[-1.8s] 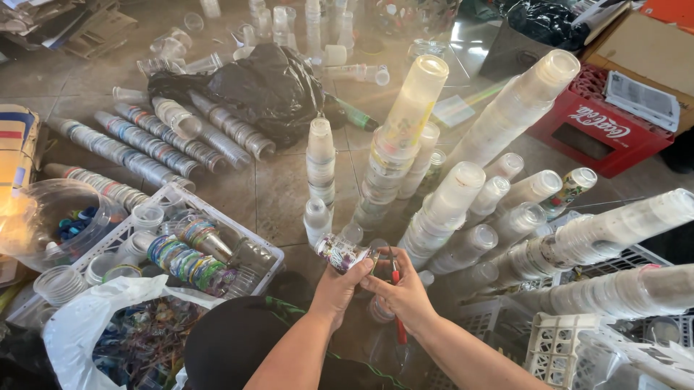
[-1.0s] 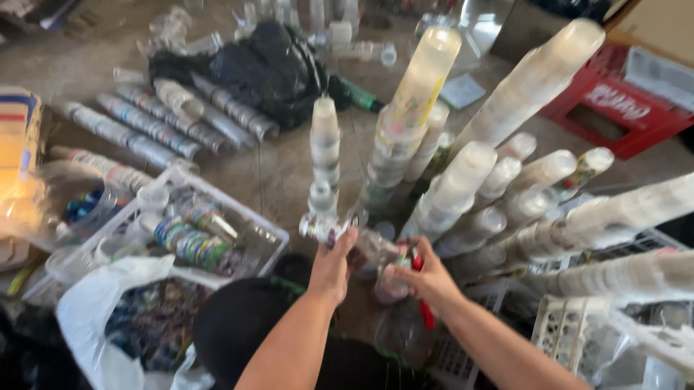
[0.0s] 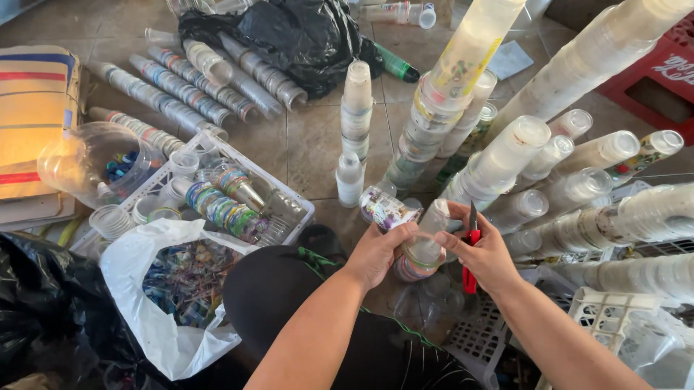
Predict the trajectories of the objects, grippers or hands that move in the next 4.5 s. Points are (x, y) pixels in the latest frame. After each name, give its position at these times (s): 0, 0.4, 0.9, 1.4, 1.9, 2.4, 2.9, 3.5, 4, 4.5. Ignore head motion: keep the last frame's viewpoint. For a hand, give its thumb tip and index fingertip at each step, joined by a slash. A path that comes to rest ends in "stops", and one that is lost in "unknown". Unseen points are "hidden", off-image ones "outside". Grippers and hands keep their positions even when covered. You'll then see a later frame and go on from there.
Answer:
red utility knife: (471, 255) (484, 272) (471, 269) (472, 256) (434, 207) (401, 223) (366, 237) (366, 213) (368, 216) (286, 215)
white and purple printed cup: (387, 211) (389, 218) (395, 214) (410, 230) (402, 210) (356, 188) (345, 204) (355, 214) (360, 216) (355, 220)
clear plastic cup: (430, 232) (445, 252) (445, 249) (435, 243) (435, 243) (435, 243) (435, 243) (435, 243) (435, 243) hidden
left hand: (419, 229)/(405, 215) (430, 238)/(395, 211) (418, 242)/(392, 208) (413, 267)/(395, 230) (396, 242)/(383, 208) (355, 200)/(324, 156) (331, 198)/(309, 164) (229, 251)/(220, 231) (212, 261)/(207, 244) (208, 267)/(201, 253)
right hand: (432, 236)/(443, 207) (443, 257)/(459, 231) (440, 252)/(445, 234) (429, 241)/(439, 211) (402, 218)/(404, 189) (367, 177)/(370, 174) (355, 196)/(362, 206) (359, 215)/(366, 202) (362, 219)/(368, 211) (280, 223)/(278, 211)

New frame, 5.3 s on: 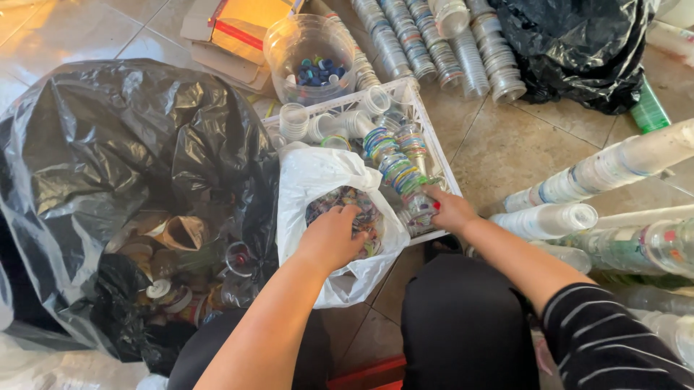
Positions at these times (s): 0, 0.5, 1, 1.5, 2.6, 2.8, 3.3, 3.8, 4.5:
red utility knife: (436, 206) (478, 210) (429, 303) (423, 297) (373, 260) (374, 259) (375, 258) (377, 257) (383, 255)
clear cup with purple rim: (421, 204) (415, 209) (342, 247) (334, 253) (329, 252) (330, 250) (328, 243) (333, 249) (332, 249)
left hand: (364, 236)/(357, 213) (406, 271)/(387, 189) (346, 273)/(330, 218) (342, 274)/(331, 222) (335, 259)/(320, 221) (343, 267)/(323, 222) (343, 269)/(317, 219) (357, 278)/(329, 226) (354, 282)/(340, 234)
right hand: (435, 219)/(424, 191) (437, 203)/(430, 190) (387, 256)/(371, 235) (366, 283)/(353, 240) (360, 276)/(348, 240) (358, 275)/(348, 243) (358, 272)/(344, 236) (361, 263)/(347, 240) (367, 265)/(351, 246)

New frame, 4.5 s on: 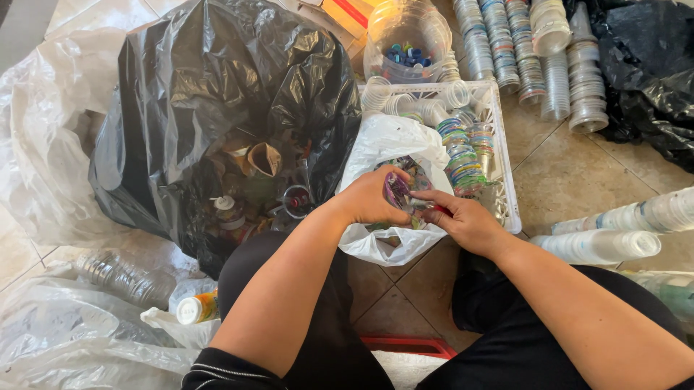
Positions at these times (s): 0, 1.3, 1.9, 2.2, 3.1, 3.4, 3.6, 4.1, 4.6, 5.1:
red utility knife: (440, 210) (439, 209) (438, 206) (437, 205) (441, 205) (441, 204) (442, 205) (439, 206) (445, 218) (451, 231)
left hand: (411, 222)/(406, 183) (409, 211)/(407, 162) (411, 207)/(406, 159) (404, 202)/(409, 157) (413, 212)/(401, 169) (407, 211)/(403, 167) (401, 213)/(401, 170) (402, 210)/(401, 171) (412, 209)/(402, 154) (412, 207)/(390, 168)
right hand: (424, 214)/(413, 196) (425, 212)/(419, 191) (425, 207)/(415, 188) (424, 211)/(416, 189) (424, 205)/(415, 186) (425, 206)/(414, 184) (423, 208)/(414, 186) (422, 205)/(412, 186) (424, 204)/(411, 188) (431, 198)/(417, 187)

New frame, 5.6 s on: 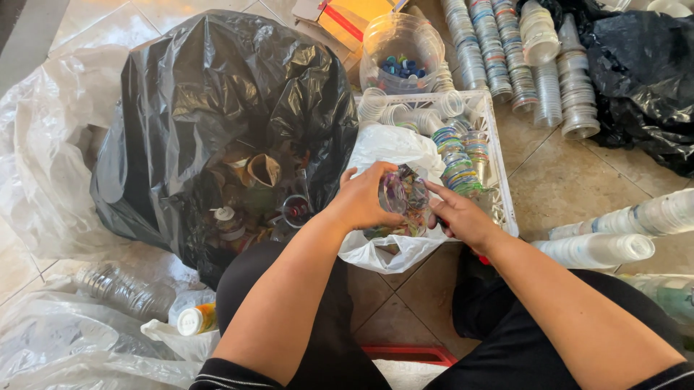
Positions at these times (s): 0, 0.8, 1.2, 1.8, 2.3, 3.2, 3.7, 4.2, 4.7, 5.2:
red utility knife: (458, 230) (432, 213) (434, 212) (435, 211) (428, 204) (435, 207) (436, 214) stops
left hand: (402, 223)/(395, 172) (404, 221)/(397, 174) (402, 217)/(393, 172) (396, 209)/(395, 178) (410, 210)/(397, 158) (415, 216)/(402, 170) (409, 210)/(401, 160) (409, 214)/(395, 164) (409, 222)/(398, 169) (403, 215)/(398, 163)
right hand: (434, 200)/(425, 183) (417, 218)/(410, 194) (415, 213)/(409, 190) (417, 211)/(407, 191) (421, 202)/(413, 189) (419, 208)/(409, 185) (421, 219)/(414, 191) stops

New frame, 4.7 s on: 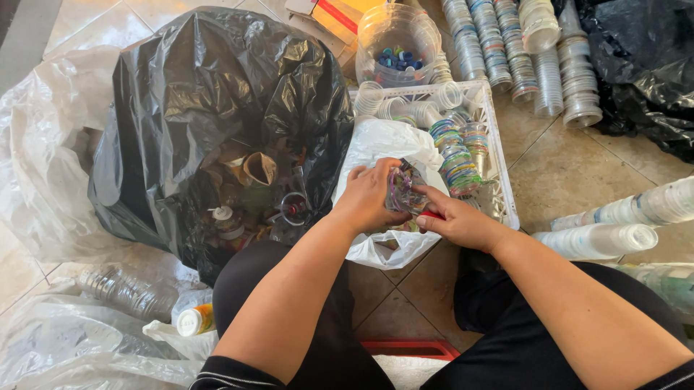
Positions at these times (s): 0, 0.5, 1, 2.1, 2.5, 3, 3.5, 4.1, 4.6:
clear cup with purple rim: (400, 190) (394, 186) (394, 187) (395, 186) (391, 185) (392, 188) (386, 188) stops

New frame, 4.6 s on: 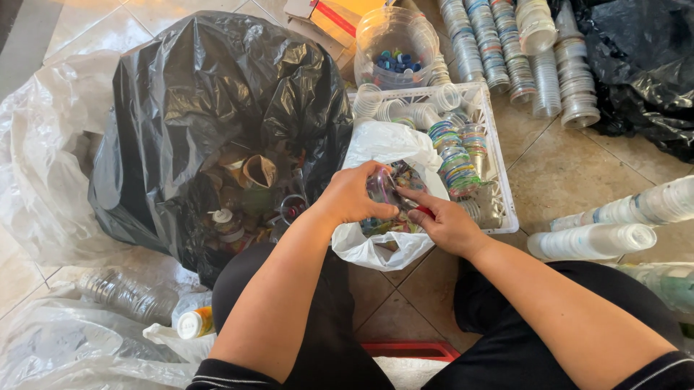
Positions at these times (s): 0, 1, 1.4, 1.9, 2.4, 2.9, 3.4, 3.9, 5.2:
red utility knife: (426, 211) (426, 207) (427, 211) (425, 210) (428, 204) (436, 221) (423, 214) (426, 221) (446, 222)
left hand: (395, 214)/(386, 175) (399, 209)/(392, 159) (398, 212)/(394, 165) (397, 219)/(390, 175) (399, 198)/(390, 147) (405, 209)/(389, 165) (396, 213)/(384, 178) (396, 220)/(391, 173) (397, 229)/(393, 201)
right hand: (411, 214)/(400, 192) (416, 212)/(408, 184) (412, 215)/(403, 185) (410, 215)/(401, 189) (415, 203)/(408, 187) (421, 200)/(410, 188) (415, 207)/(405, 193) (410, 216)/(402, 185) (414, 206)/(403, 187)

